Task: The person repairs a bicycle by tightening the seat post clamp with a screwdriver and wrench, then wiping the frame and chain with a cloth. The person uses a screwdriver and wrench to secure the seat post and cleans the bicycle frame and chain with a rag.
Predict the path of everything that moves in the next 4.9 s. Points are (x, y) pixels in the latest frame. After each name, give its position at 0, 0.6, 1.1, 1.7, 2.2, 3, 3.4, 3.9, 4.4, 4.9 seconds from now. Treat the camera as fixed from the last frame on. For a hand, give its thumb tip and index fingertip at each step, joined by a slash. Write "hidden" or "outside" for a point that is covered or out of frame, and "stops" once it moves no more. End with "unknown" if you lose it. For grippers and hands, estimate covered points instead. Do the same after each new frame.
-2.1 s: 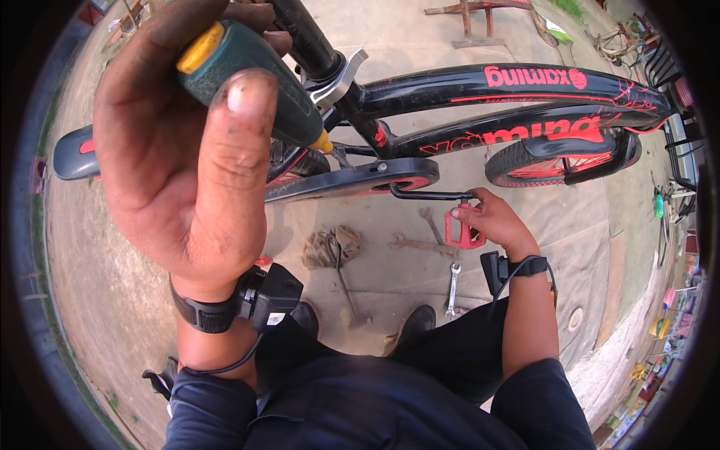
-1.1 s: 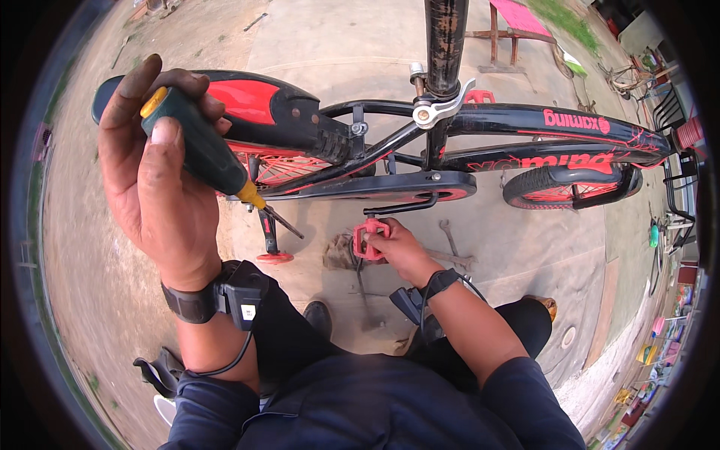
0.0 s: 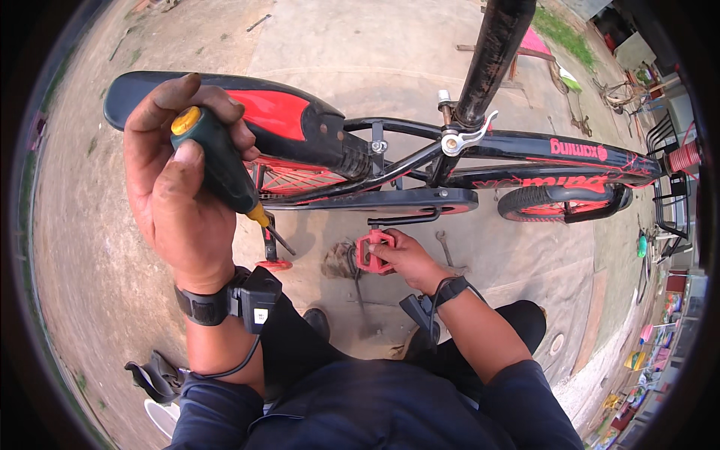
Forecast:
green and yellow screwdriver: (227, 174) (268, 168) (258, 185) (323, 208) (334, 193) (380, 200) (426, 209) (431, 203) (454, 218) (502, 236)
red bicycle pedal: (376, 252) (461, 248) (474, 250) (471, 250) (497, 251) (392, 255) (393, 248) (497, 253) (471, 254) (468, 255)
left hand: (183, 154)/(189, 76) (174, 150)/(182, 71) (173, 160)/(185, 81) (198, 169)/(217, 95) (205, 164)/(223, 95) (234, 170)/(256, 101) (258, 170)/(278, 102) (270, 169)/(294, 102) (286, 178)/(304, 113) (311, 183)/(331, 126)
right hand: (373, 247)/(373, 239) (456, 243)/(454, 245) (467, 242)/(473, 241) (462, 222)/(483, 201) (492, 249)/(489, 239) (384, 255)/(387, 245) (389, 250)/(396, 244) (495, 255)/(491, 240) (472, 254)/(457, 234) (467, 258)/(454, 234)

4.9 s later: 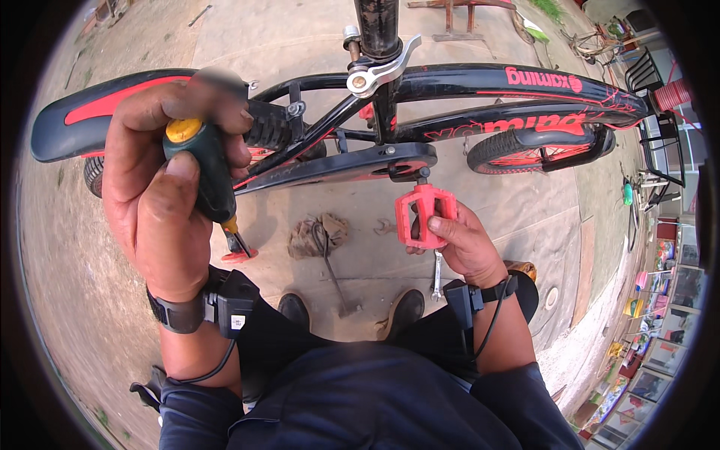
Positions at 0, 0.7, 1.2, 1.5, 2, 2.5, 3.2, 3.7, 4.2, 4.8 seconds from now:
green and yellow screwdriver: (214, 182) (247, 151) (291, 214) (323, 259) hidden hidden hidden (332, 261) stops
dirty beige rag: (318, 235) (318, 235) (319, 235) (325, 227) (343, 240) (368, 258) (304, 252) (152, 106) (163, 119) (132, 125)
left hand: (177, 163)/(198, 94) (244, 172)/(261, 116) (288, 230)/(305, 209) (313, 267)/(329, 255) (341, 299)/(355, 292) (365, 264)/(369, 238) (288, 230)/(299, 227) (212, 144)/(195, 115) (266, 115)/(266, 88) (178, 107)/(177, 87)
right hand: (429, 220)/(413, 195) (404, 259)/(376, 254) (338, 257)/(336, 239) (336, 253)/(335, 241) (359, 231)/(364, 238) (380, 257)/(376, 260) (364, 298)/(336, 272) (477, 100)/(477, 57) (462, 102)/(473, 66) (462, 105)/(475, 67)

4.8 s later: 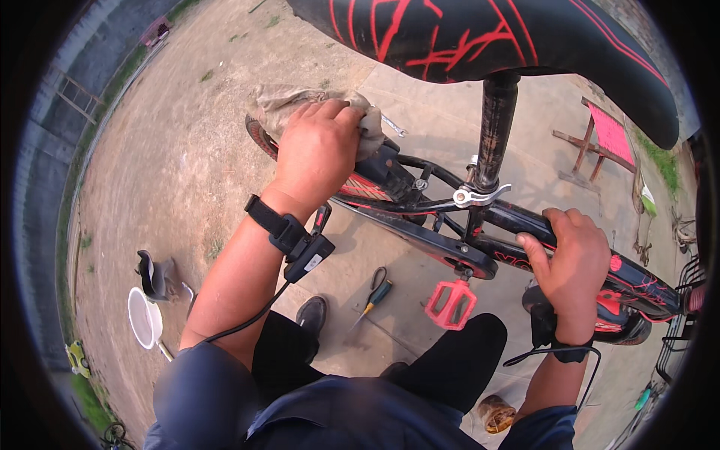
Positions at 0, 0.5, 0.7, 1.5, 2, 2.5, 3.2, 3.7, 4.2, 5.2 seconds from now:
dirty beige rag: (309, 110) (452, 167) (501, 131) (409, 189) (342, 197) (408, 243) (383, 238) (421, 238) (345, 213) (316, 192)
left hand: (350, 129)/(356, 116) (446, 156)/(447, 132) (497, 123)/(480, 83) (378, 223)/(392, 200) (335, 209)/(335, 191) (400, 251)/(395, 233) (357, 229)/(364, 207) (409, 255)/(421, 241) (334, 219)/(329, 207) (299, 176)/(293, 169)
right hand: (525, 242)/(550, 218) (529, 239)/(552, 229) (523, 234)/(547, 217) (530, 232)/(553, 215) (532, 234)/(553, 213) (537, 235)/(557, 213) (534, 234)/(556, 214) (539, 233)/(560, 211) (542, 229)/(563, 209) (550, 231)/(568, 212)

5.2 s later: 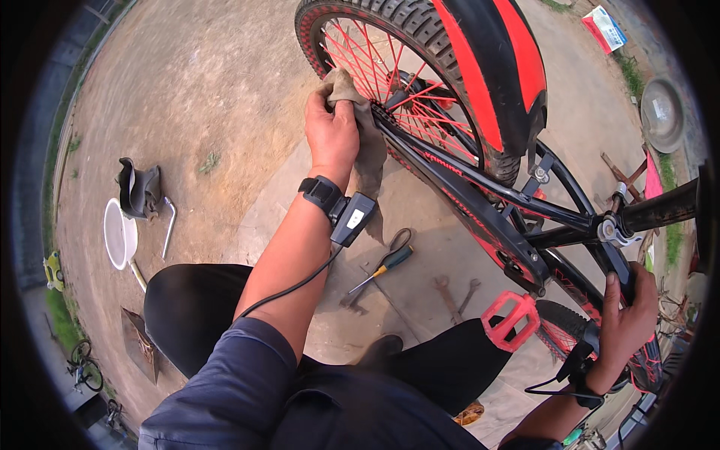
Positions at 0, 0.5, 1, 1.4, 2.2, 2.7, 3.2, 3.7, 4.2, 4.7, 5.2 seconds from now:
dirty beige rag: (359, 124) (349, 128) (429, 218) (398, 174) (506, 245) (460, 247) (448, 349) (605, 383) (622, 340) (656, 351) (628, 370)
black and red child's bicycle: (557, 237) (557, 237) (557, 237) (557, 237) (557, 237) (557, 237) (557, 237) (557, 237) (535, 215) (533, 210) (529, 210)
left hand: (343, 98)/(335, 88) (344, 132)/(336, 125) (431, 197)/(426, 188) (391, 165)/(386, 161) (506, 259)/(531, 253) (452, 255)/(458, 245) (453, 345)/(453, 343) (570, 339)/(585, 299) (654, 160)/(626, 130) (651, 155)/(624, 132) (644, 148)/(617, 129)
right hand: (615, 275)/(633, 265) (612, 272)/(631, 262) (612, 269)/(631, 258) (612, 266)/(631, 256) (604, 265)/(626, 262) (603, 265)/(628, 260) (467, 356)/(506, 327) (618, 409)/(624, 413) (618, 267)/(648, 266) (659, 337)/(668, 349) unknown

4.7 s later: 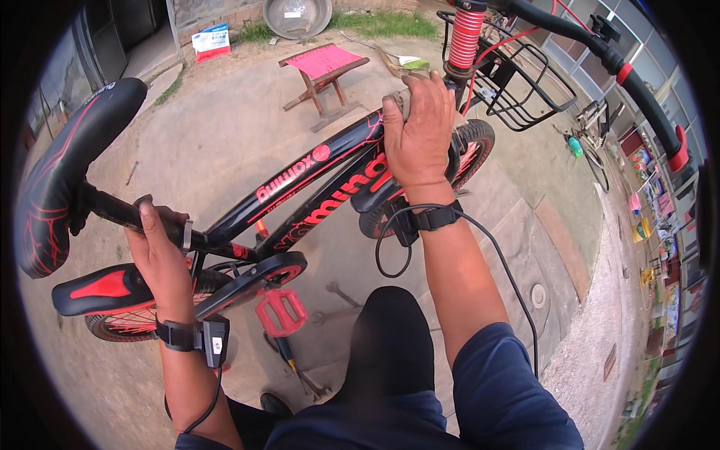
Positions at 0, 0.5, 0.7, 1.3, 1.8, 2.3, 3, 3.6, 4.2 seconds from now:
dirty beige rag: (403, 103) (413, 152) (437, 112) (356, 161) (434, 107) (307, 201) (331, 203) (333, 180) (374, 187)
left hand: (142, 203)/(153, 199) (143, 205)/(153, 201) (139, 210)/(151, 204) (138, 212)/(152, 205) (135, 210)/(147, 205) (129, 210)/(141, 206) stops
right hand: (384, 103)/(403, 81) (437, 106)/(428, 74) (439, 98)/(444, 67) (274, 187)/(269, 176) (430, 113)/(439, 89) (318, 204)/(309, 176) (340, 218)/(334, 195) (341, 196)/(331, 173) (388, 157)/(388, 135)

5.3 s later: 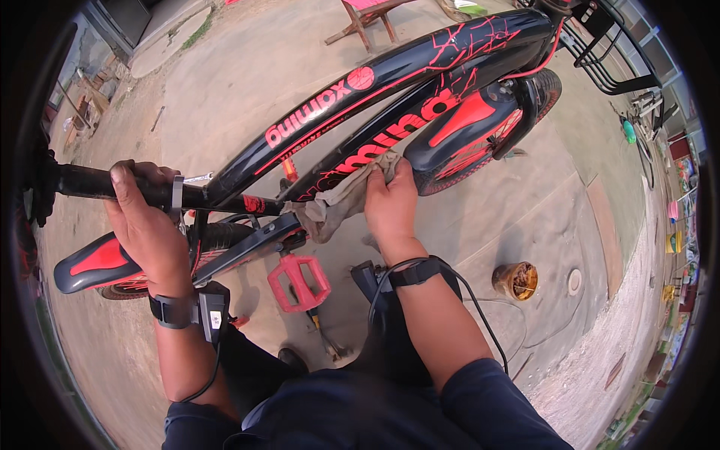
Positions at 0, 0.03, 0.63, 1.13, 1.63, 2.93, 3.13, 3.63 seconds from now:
dirty beige rag: (341, 200) (331, 207) (284, 199) (317, 176) (326, 172) (328, 214) (284, 213) (339, 221)
black and red child's bicycle: (253, 205) (251, 204) (231, 211) (218, 215) (224, 215) (230, 215) (226, 215) (235, 212)
right hand: (373, 165)/(384, 158) (354, 179)/(365, 172) (307, 205)/(286, 199) (337, 190)/(315, 179) (347, 182)/(325, 173) (342, 209)/(322, 199) (313, 223)/(289, 213) (337, 209)/(337, 192)

